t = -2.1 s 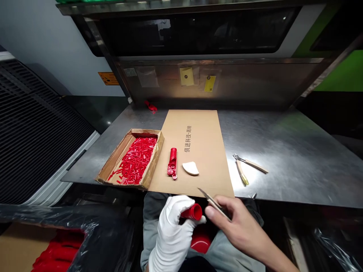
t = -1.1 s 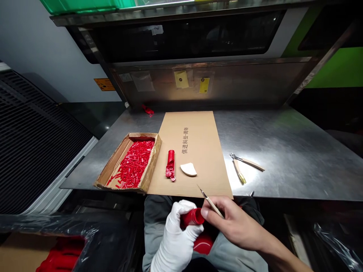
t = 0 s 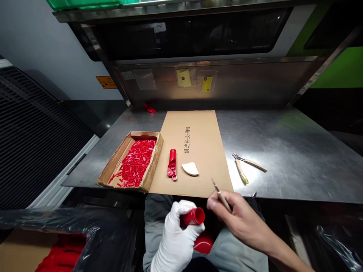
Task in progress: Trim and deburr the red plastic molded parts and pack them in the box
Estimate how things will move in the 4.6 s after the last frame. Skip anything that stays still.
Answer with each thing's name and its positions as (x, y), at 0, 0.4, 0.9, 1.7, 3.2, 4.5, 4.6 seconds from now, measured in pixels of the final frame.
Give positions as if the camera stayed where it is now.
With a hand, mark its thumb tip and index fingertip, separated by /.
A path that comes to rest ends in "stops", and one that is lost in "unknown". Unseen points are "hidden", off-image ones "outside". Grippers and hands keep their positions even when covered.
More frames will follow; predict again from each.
red plastic molded tube part: (193, 217) (195, 216) (182, 210) (182, 206) (204, 176) (203, 167) (203, 167)
red plastic molded tube part: (172, 165) (172, 165) (172, 165) (172, 165) (171, 154) (179, 209) (178, 207)
silver utility knife: (222, 196) (215, 202) (205, 204) (203, 206) (216, 149) (198, 205) (198, 204)
left hand: (200, 221)/(192, 215) (196, 222)/(199, 210) (185, 214)/(185, 204) (186, 208)/(184, 202) (188, 165)/(186, 158) (178, 214)/(182, 202) (178, 212)/(181, 201)
right hand: (209, 200)/(212, 213) (209, 207)/(207, 210) (218, 211)/(209, 198) (214, 212)/(206, 198) (202, 157)/(204, 163) (210, 209)/(201, 195) (210, 208)/(201, 194)

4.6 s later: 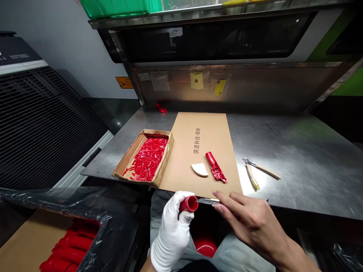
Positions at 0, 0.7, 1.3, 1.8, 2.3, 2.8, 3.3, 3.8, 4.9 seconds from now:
red plastic molded tube part: (189, 204) (186, 199) (191, 203) (196, 210) (193, 206) (196, 207) (195, 208) (168, 232) (160, 235)
silver utility knife: (211, 202) (208, 206) (219, 189) (214, 201) (211, 202) (224, 198) (210, 198) (167, 164) (167, 164)
white wedge sponge: (200, 169) (200, 169) (200, 169) (200, 169) (200, 169) (200, 169) (200, 169) hidden (156, 227)
left hand: (189, 209)/(193, 198) (192, 200)/(187, 196) (194, 209)/(191, 193) (194, 215)/(202, 208) (193, 211)/(199, 201) (201, 213)/(199, 202) (203, 213)/(203, 204) (171, 200)/(173, 210) (166, 192)/(163, 205)
right hand: (222, 207)/(213, 194) (217, 210)/(210, 207) (212, 193)/(217, 202) (224, 206)/(218, 196) (223, 207)/(216, 200) (208, 208)/(220, 215) (199, 203)/(203, 204) unknown

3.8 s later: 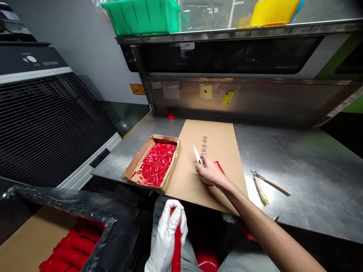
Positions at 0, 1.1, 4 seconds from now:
red plastic molded tube part: (176, 240) (170, 242) (166, 251)
white wedge sponge: hidden (164, 234) (171, 220)
left hand: (180, 207)/(182, 218) (175, 199)/(172, 212) (179, 205)/(178, 217)

